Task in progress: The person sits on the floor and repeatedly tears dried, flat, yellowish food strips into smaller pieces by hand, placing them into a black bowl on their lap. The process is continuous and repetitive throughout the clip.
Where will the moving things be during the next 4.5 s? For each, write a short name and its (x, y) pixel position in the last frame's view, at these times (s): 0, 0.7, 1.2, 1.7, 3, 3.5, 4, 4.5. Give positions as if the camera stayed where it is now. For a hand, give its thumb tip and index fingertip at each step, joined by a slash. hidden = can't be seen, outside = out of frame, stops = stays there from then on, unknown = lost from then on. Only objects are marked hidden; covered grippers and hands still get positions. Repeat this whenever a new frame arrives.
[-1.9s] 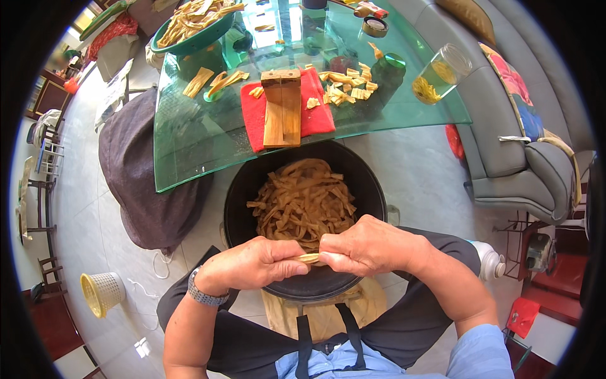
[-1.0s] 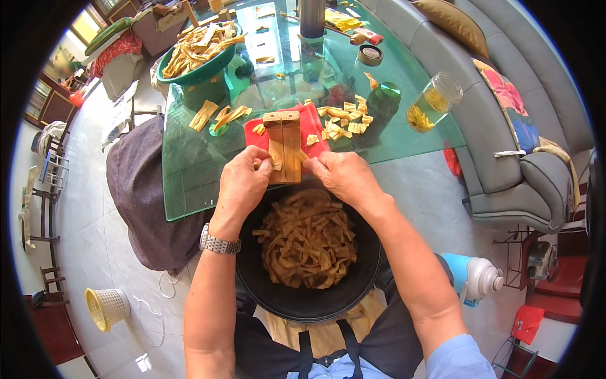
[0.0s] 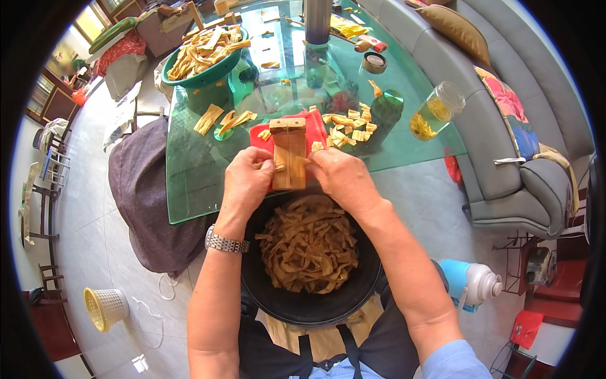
long pale yellow tofu skin strip: hidden hidden (291, 236) (306, 214) (347, 274) (286, 265) (308, 268) (329, 280)
left hand: (272, 158)/(270, 158) (276, 177)/(278, 183) (283, 202)/(279, 202) (330, 242)/(329, 203) (345, 314)/(346, 315) (291, 222)/(307, 228) (334, 243)/(339, 245) (333, 262)/(327, 261)
right hand: (311, 169)/(312, 157) (327, 221)/(328, 217) (308, 244)/(307, 236) (319, 199)/(313, 211) (345, 230)/(363, 238) (313, 239)/(304, 224) (313, 269)/(306, 255) (317, 223)/(320, 232)

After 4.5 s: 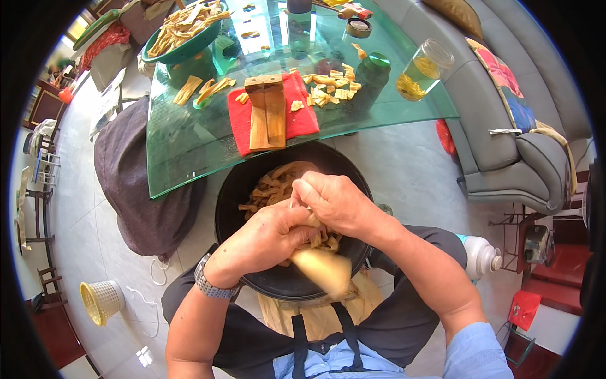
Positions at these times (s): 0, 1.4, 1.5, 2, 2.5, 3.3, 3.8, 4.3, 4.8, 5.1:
long pale yellow tofu skin strip: (314, 248) (296, 205) (295, 207) (282, 198) (292, 182) (286, 223) (281, 215) (272, 114) (268, 164) (252, 215)
left hand: (318, 227)/(313, 227) (285, 213)/(288, 205) (283, 209)/(287, 199) (283, 197)/(287, 180) (294, 194)/(292, 198) (280, 217)/(281, 195) (277, 227)/(266, 228) (255, 116)/(256, 111) (246, 134)/(262, 159) (266, 146)/(290, 154)
right hand: (299, 185)/(304, 196) (300, 190)/(299, 207) (300, 194)/(299, 217) (279, 190)/(288, 198) (301, 166)/(294, 181) (280, 210)/(283, 205) (300, 218)/(311, 212) (297, 118)/(292, 107) (287, 162)/(280, 151) (273, 210)/(256, 198)

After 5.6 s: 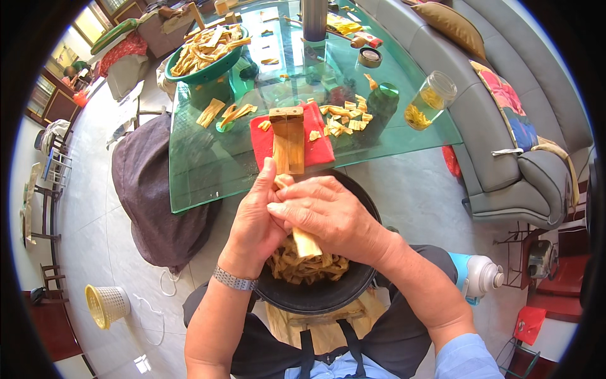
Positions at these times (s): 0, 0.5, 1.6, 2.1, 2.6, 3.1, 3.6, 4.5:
long pale yellow tofu skin strip: (303, 239) (289, 241) (300, 230) (298, 233) (292, 222) (295, 204) (277, 193) (290, 200)
left hand: (269, 167)/(284, 177) (265, 184)/(284, 171) (306, 254)/(308, 260) (284, 225)/(294, 211) (288, 225)/(294, 219) (284, 207)/(292, 210) (245, 188)/(257, 187) (273, 193)/(280, 190)
right hand: (295, 225)/(280, 212) (288, 229)/(272, 208) (296, 219)/(304, 225) (297, 217)/(300, 244) (300, 209)/(300, 213) (303, 200)/(299, 205) (304, 201)/(306, 201) (311, 206)/(306, 192)

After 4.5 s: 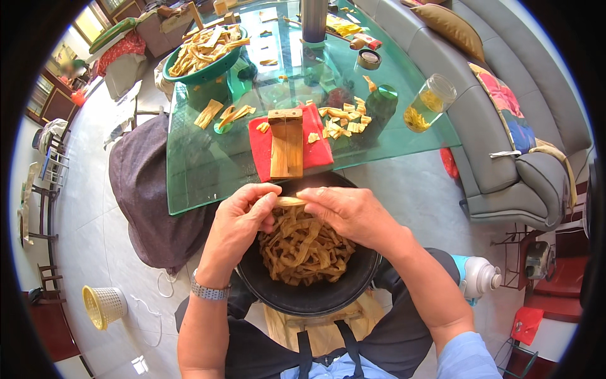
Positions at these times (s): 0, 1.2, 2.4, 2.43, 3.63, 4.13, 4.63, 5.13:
long pale yellow tofu skin strip: (290, 202) (274, 250) (297, 238) (297, 238) (289, 206) (290, 205) (279, 201) (303, 249)
left hand: (273, 195)/(280, 192) (289, 185)/(307, 180) (307, 255)/(311, 262) (307, 255)/(309, 262) (279, 204)/(278, 198) (282, 204)/(285, 208) (242, 192)/(243, 181) (294, 258)/(279, 260)
right hand: (311, 208)/(306, 194) (293, 242)/(279, 233) (287, 225)/(291, 223) (288, 223)/(293, 224) (298, 204)/(292, 210) (301, 201)/(299, 209) (304, 212)/(309, 210) (317, 249)/(321, 240)

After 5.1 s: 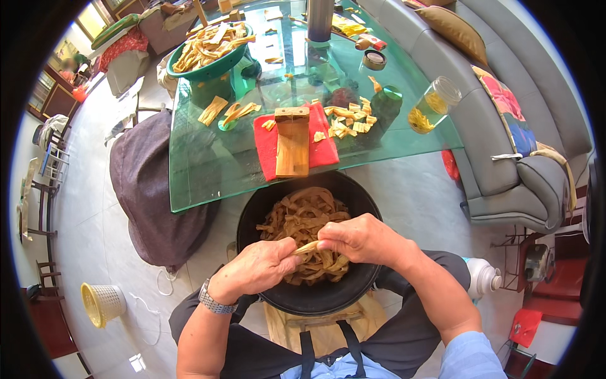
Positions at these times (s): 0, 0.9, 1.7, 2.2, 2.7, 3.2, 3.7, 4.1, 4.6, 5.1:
long pale yellow tofu skin strip: (308, 247) (319, 152) (279, 245) (289, 286) (277, 256) (311, 230) (311, 228) (300, 219) (296, 206) (296, 201)
left hand: (299, 257)/(282, 258) (271, 154)/(270, 155) (292, 179)/(312, 178) (327, 223)/(330, 233) (271, 175)/(290, 173) (319, 247)/(320, 254) (297, 224)/(301, 212) (295, 221)/(299, 190) (286, 206)/(282, 201) (278, 195)/(285, 199)
right hand: (322, 247)/(325, 239) (321, 153)/(331, 157) (294, 234)/(289, 223) (306, 195)/(307, 192) (290, 257)/(272, 250) (302, 207)/(300, 203) (307, 209)/(313, 223) (300, 206)/(303, 205) (304, 199)/(297, 211) (309, 191)/(303, 203)

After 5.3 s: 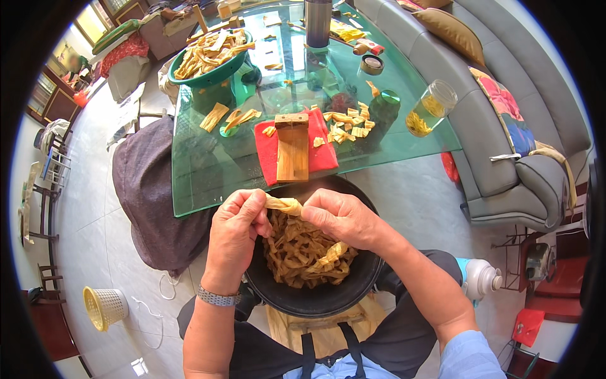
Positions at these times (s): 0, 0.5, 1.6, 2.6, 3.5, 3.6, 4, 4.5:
long pale yellow tofu skin strip: (286, 205) (317, 253) (297, 174) (280, 256) (307, 214) (305, 222) (278, 248) (282, 251)
left hand: (256, 192)/(264, 196) (296, 233)/(303, 211) (277, 178)/(279, 171) (307, 195)/(319, 190) (306, 227)/(312, 228) (299, 222)/(305, 220) (292, 198)/(300, 201) (284, 189)/(300, 189)
right hand: (305, 211)/(306, 218) (302, 230)/(297, 220) (318, 180)/(318, 171) (297, 246)/(290, 238) (312, 201)/(321, 208) (313, 201)/(322, 213) (304, 230)/(291, 212) (297, 254)/(287, 250)

